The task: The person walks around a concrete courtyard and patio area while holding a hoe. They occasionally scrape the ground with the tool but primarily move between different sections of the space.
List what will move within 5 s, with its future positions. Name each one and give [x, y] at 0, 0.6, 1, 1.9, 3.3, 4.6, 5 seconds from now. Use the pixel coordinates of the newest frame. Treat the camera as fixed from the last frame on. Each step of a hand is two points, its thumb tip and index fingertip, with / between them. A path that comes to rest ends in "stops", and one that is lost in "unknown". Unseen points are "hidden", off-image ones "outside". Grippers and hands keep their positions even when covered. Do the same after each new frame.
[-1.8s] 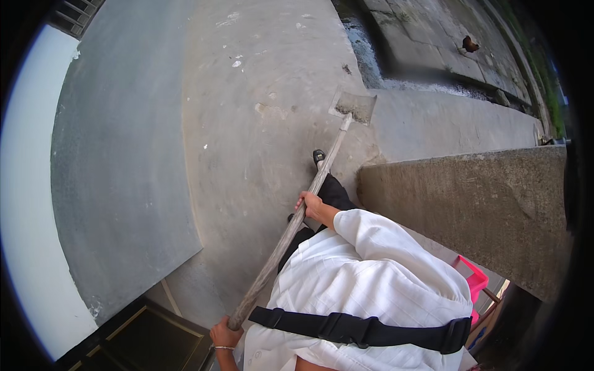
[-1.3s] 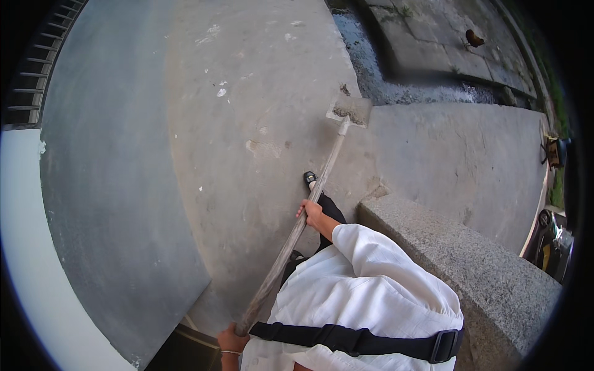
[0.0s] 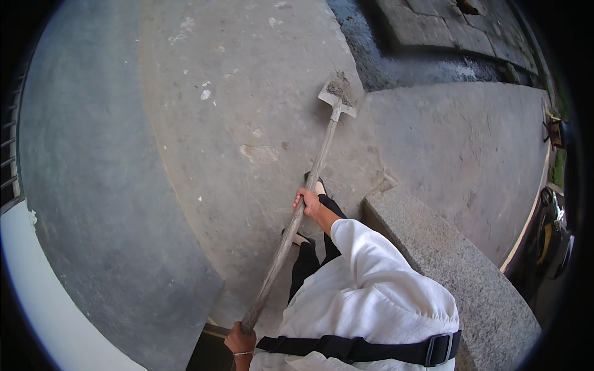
long wooden-handled shovel: [310, 185] [311, 181] [314, 193] [270, 92] outside hidden hidden
left hand: [249, 332]/[242, 327] [255, 328]/[248, 324] [264, 339]/[252, 335] [183, 270]/[175, 258] outside unknown
right hand: [297, 194]/[298, 196] [299, 189]/[301, 192] [302, 203]/[303, 204] [262, 110]/[263, 112] outside unknown

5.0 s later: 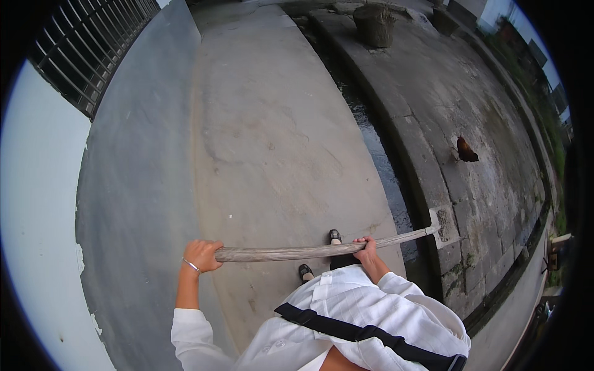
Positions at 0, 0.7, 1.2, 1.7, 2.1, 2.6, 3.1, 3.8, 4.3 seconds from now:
long wooden-handled shovel: [378, 243] [331, 96] [286, 51] [273, 24] [259, 16] [237, 8] [237, 0] [217, 10] [211, 17]
left hand: [219, 258]/[219, 250] [213, 128]/[212, 122] [190, 64]/[191, 61] [201, 31]/[202, 29] [195, 31]/[195, 30] [183, 21]/[184, 20] [192, 10]/[192, 9] [184, 13]/[183, 13] [193, 9]/[190, 9]
right hand: [364, 236]/[365, 239] [327, 115]/[328, 117] [287, 72]/[288, 72] [277, 43]/[277, 42] [261, 31]/[261, 30] [240, 21]/[240, 20] [239, 11]/[239, 11] [215, 17]/[215, 17] [208, 22]/[209, 22]

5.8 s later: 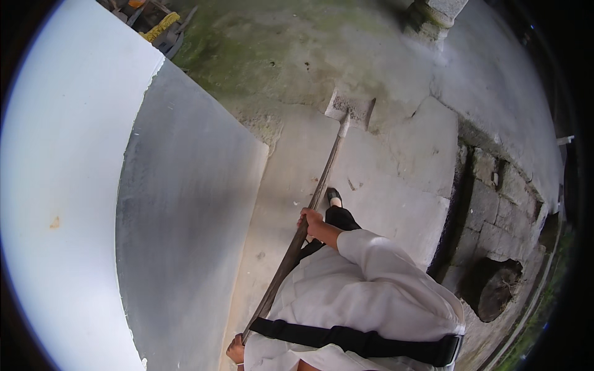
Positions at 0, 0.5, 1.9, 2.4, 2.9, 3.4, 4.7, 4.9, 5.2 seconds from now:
long wooden-handled shovel: [314, 204] [306, 148] [294, 119] [294, 122] [303, 132] [336, 136] [404, 96] [389, 73] [374, 40]
left hand: [249, 339]/[241, 335] [275, 283]/[268, 279] [310, 240]/[301, 239] [318, 236]/[310, 236] [303, 252]/[294, 251] [276, 257]/[269, 250] [314, 120]/[312, 115] [307, 99]/[304, 94] [304, 69]/[298, 63]
right hand: [301, 212]/[303, 214] [297, 159]/[299, 159] [288, 130]/[290, 129] [290, 133]/[292, 133] [297, 143]/[299, 144] [324, 149]/[326, 150] [388, 108]/[388, 109] [376, 87]/[375, 88] [364, 53]/[364, 54]

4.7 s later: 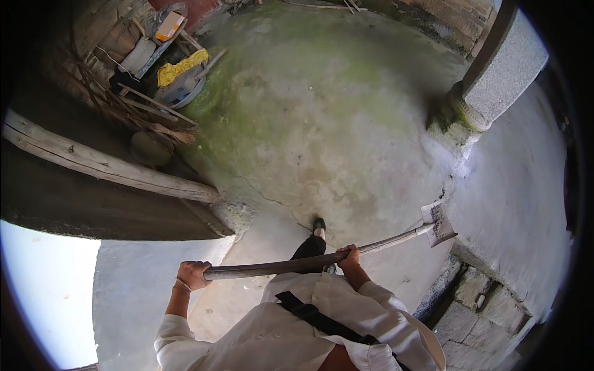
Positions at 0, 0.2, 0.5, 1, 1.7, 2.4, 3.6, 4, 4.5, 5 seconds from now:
long wooden-handled shovel: [362, 249] [359, 209] [359, 149] [349, 85] [296, 56] [261, 47] [255, 39] [272, 27] [314, 16] [342, 7]
left hand: [211, 275]/[209, 270] [211, 250]/[208, 243] [220, 206]/[217, 196] [251, 146]/[245, 136] [271, 105]/[263, 104] [281, 46]/[271, 49] [275, 22]/[271, 25] [258, 33]/[254, 34] [255, 39]/[250, 36] outside
right hand: [348, 246]/[346, 248] [344, 214]/[342, 216] [346, 160]/[345, 163] [340, 103]/[341, 103] [293, 73]/[295, 73] [263, 60]/[265, 60] [257, 48]/[258, 47] [271, 39]/[272, 39] [308, 23]/[309, 23] [336, 17]/[336, 18]

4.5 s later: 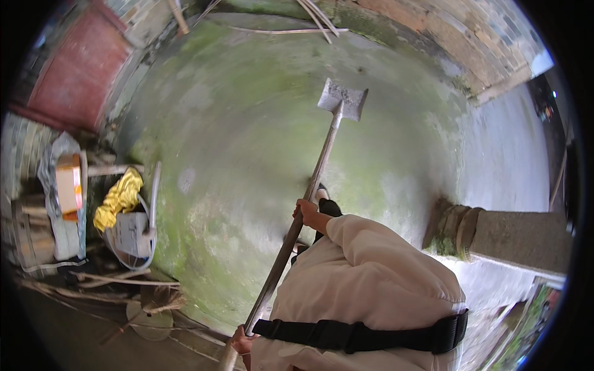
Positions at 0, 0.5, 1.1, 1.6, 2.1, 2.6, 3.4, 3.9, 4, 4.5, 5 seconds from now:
long wooden-handled shovel: [309, 195] [356, 153] [348, 104] [347, 82] [349, 79] [348, 80] [407, 91] [452, 103] [456, 104] [483, 114] [500, 133]
left hand: [256, 333]/[245, 327] [257, 266]/[251, 256] [263, 179]/[257, 170] [286, 123]/[278, 114] [303, 113]/[293, 102] [286, 111]/[280, 102] [310, 65]/[309, 58] [391, 38]/[391, 35] [398, 36]/[396, 32] [449, 34]/[452, 33] [490, 60]/[492, 60]
right hand: [296, 203]/[298, 205] [338, 164]/[339, 166] [330, 115]/[331, 117] [332, 93]/[333, 94] [336, 90]/[337, 91] [332, 94]/[332, 95] [394, 87]/[393, 89] [440, 99]/[439, 98] [446, 99]/[445, 98] [472, 110]/[472, 111] [487, 129]/[487, 128]

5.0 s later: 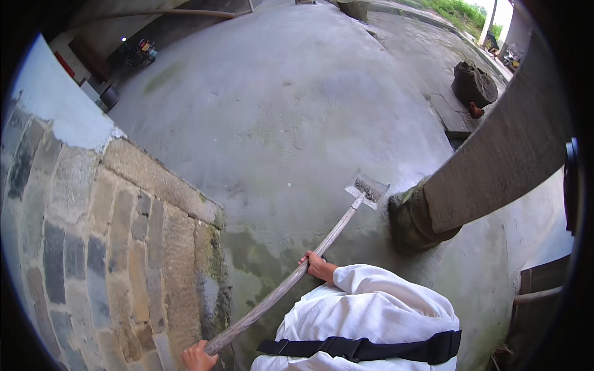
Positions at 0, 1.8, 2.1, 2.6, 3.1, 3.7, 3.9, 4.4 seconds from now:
long wooden-handled shovel: [319, 250] [229, 101] [211, 99] [185, 94] [160, 99] [140, 112] [140, 111] [119, 122]
left hand: [217, 354]/[207, 345] [164, 132]/[163, 130] [151, 130]/[150, 129] [137, 119]/[137, 119] [127, 124]/[125, 125] [108, 137]/[108, 137] [108, 134]/[108, 134] [93, 142]/[93, 142]
right hand: [305, 254]/[305, 256] [243, 121]/[243, 120] [226, 119]/[226, 119] [198, 112]/[198, 112] [169, 114]/[169, 114] [151, 124]/[150, 124] [150, 124]/[149, 125] [128, 133]/[128, 133]

